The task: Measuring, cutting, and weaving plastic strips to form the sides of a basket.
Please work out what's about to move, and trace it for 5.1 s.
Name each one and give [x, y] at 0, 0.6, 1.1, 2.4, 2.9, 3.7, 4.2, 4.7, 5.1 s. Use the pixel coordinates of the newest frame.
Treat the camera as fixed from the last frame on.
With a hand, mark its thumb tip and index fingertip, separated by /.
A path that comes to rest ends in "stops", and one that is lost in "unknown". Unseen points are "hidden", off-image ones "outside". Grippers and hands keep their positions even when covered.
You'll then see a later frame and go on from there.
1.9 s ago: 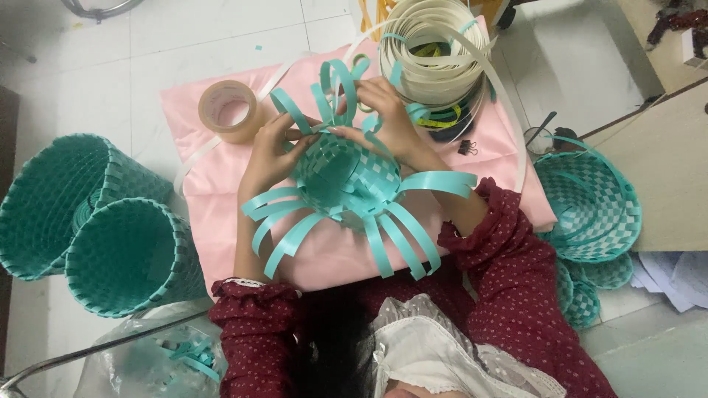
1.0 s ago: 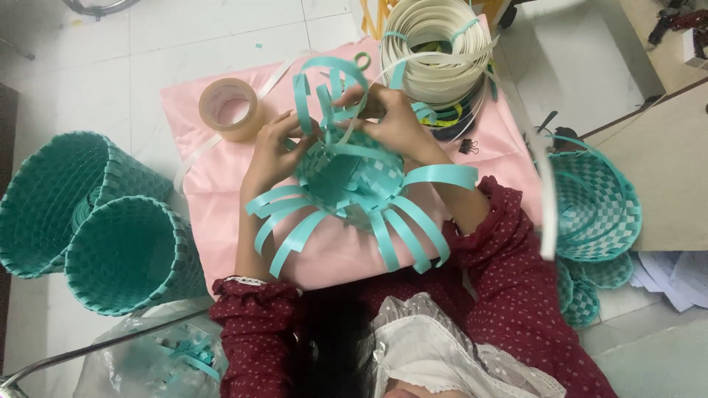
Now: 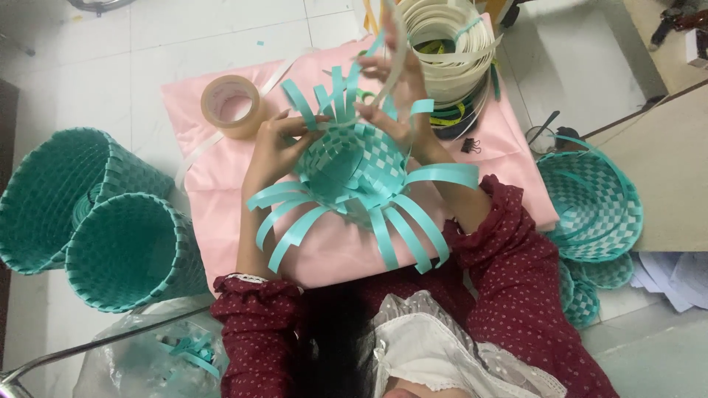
long white plastic strip: [396, 55] [466, 115] [396, 283] [475, 137] [468, 131] [455, 116] [439, 123] [423, 115] [441, 122]
left hand: [322, 137]/[328, 121] [321, 136]/[326, 114] [322, 138]/[294, 72] [318, 134]/[293, 82] [317, 125]/[287, 97] [312, 128]/[308, 134] stops
right hand: [360, 112]/[387, 40] [445, 31]/outside [532, 94]/[551, 61] [329, 125]/[324, 114] [328, 121]/[334, 124] [331, 123]/[337, 113] [346, 127]/[339, 106] [341, 137]/[333, 112] [339, 144]/[355, 143]

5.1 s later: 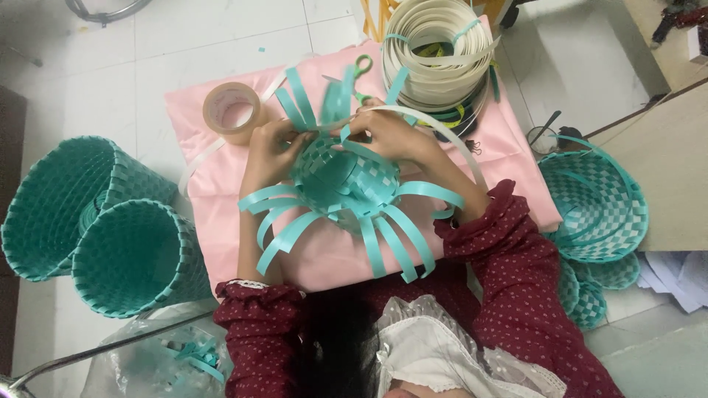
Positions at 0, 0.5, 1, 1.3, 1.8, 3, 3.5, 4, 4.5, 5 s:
partly woven teal and white basket: [345, 179] [345, 182] [346, 184] [346, 185] [345, 186] [341, 188] [340, 186] [340, 157] stops
long white plastic strip: [437, 125] [418, 143] [427, 126] [427, 126] [408, 128] [421, 119] [414, 126] [421, 100] [436, 75] [439, 84]
left hand: [310, 136]/[307, 139] [309, 133]/[309, 136] [307, 134]/[309, 135] [306, 134]/[307, 134] [303, 136]/[304, 136] [311, 152]/[307, 141] [314, 143]/[303, 150] [295, 131]/[288, 145] [298, 139]/[291, 147] [299, 137]/[293, 136]
right hand: [337, 149]/[353, 148] [347, 153]/[332, 151] [336, 166]/[341, 158] [338, 155]/[344, 154] [327, 160]/[334, 159] [349, 129]/[338, 130] [334, 146]/[327, 137] [440, 131]/[445, 106] [316, 101]/[302, 94] [314, 118]/[310, 122]

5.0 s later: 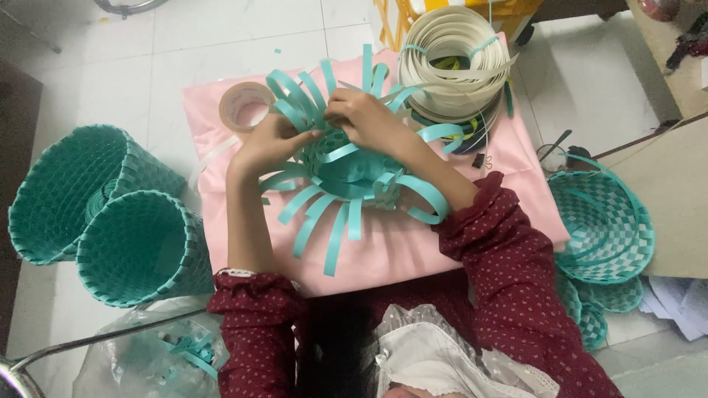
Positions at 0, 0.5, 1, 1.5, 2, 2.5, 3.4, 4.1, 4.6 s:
long white plastic strip: [459, 94] [455, 93] [456, 94] [444, 105] [389, 83] [383, 91] [417, 105] [427, 118] [450, 99]
left hand: [319, 137]/[311, 135] [315, 143]/[314, 115] [314, 138]/[310, 124] [312, 139]/[311, 129] [314, 140]/[313, 130] [315, 143]/[313, 119] [313, 142]/[313, 124] [309, 139]/[310, 124] [313, 140]/[309, 116]
right hand: [334, 119]/[330, 123] [332, 116]/[324, 108] [335, 117]/[326, 99] [349, 102]/[356, 85] [339, 111]/[333, 88] [325, 121]/[323, 111] [333, 133]/[334, 119] [328, 150]/[343, 144] [341, 121]/[333, 99]

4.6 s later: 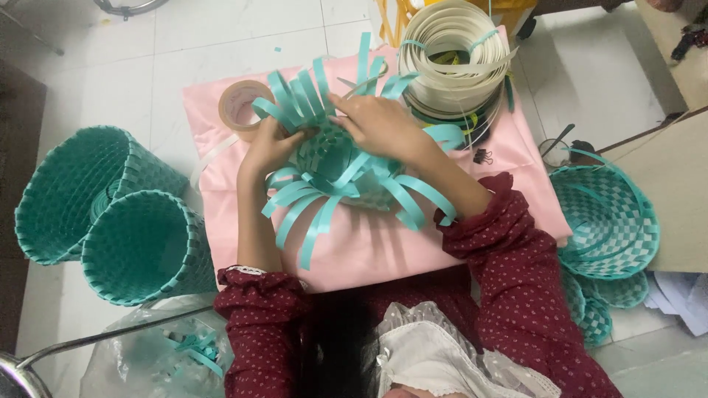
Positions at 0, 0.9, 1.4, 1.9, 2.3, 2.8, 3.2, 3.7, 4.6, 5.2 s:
partly woven teal and white basket: [343, 163] [345, 161] [348, 161] [349, 159] [351, 160] [352, 160] [354, 162] [357, 163] [359, 162] [362, 166]
long white plastic strip: [448, 94] [446, 89] [445, 89] [446, 91] [446, 91] [446, 94] [456, 102] [463, 100] [472, 104] [476, 108]
left hand: [311, 138]/[307, 114] [314, 123]/[311, 132] [316, 129]/[312, 117] [312, 133]/[307, 114] [316, 132]/[311, 117] [323, 133]/[315, 122] [322, 135]/[312, 115] [322, 139]/[315, 123] [323, 140]/[318, 130] [325, 136]/[322, 129]
right hand: [338, 118]/[330, 96] [343, 126]/[339, 119] [350, 136]/[339, 116] [352, 123]/[342, 107] [348, 112]/[350, 112] [344, 110]/[348, 115] [348, 109]/[351, 101] [355, 142]/[356, 117] [352, 126]/[351, 114] [352, 125]/[359, 109]

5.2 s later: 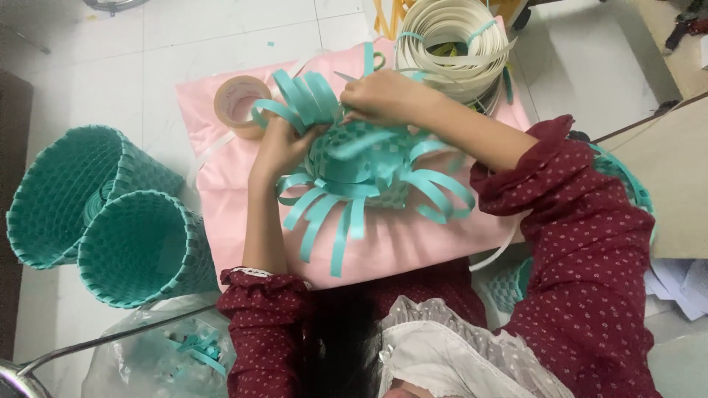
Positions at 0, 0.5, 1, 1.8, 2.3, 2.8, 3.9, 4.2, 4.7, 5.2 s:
long white plastic strip: [476, 99] [475, 103] [479, 107] [487, 112] [482, 108] [481, 108] [483, 109] [479, 105] [478, 109] [474, 111]
right hand: [350, 117]/[356, 101] [335, 112]/[363, 105] [380, 129]/[346, 104] [349, 89]/[351, 53] [354, 129]/[346, 111] [358, 106]/[348, 98] [353, 110]/[348, 103] [348, 112]/[361, 117] [353, 93]/[358, 98] [351, 104]/[356, 109]

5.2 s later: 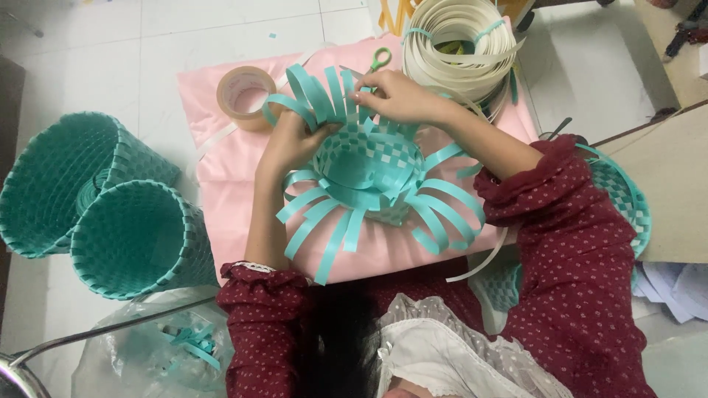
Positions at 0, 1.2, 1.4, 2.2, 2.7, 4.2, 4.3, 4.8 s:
partly woven teal and white basket: [367, 167] [370, 176] [371, 176] [381, 198] [373, 202] stops
long white plastic strip: [479, 111] [477, 111] [482, 114] [512, 159] [518, 170] [511, 207] stops
left hand: [332, 129]/[326, 128] [336, 132]/[330, 131] [332, 138]/[329, 133] [334, 195]/[344, 174] [347, 218]/[367, 207] [341, 222]/[356, 202] stops
right hand: [356, 99]/[360, 104] [359, 107]/[362, 109] [361, 112]/[361, 106] [381, 183]/[366, 154] [395, 219]/[375, 198] [381, 219]/[377, 189] [381, 220]/[378, 190] [381, 214]/[379, 189]

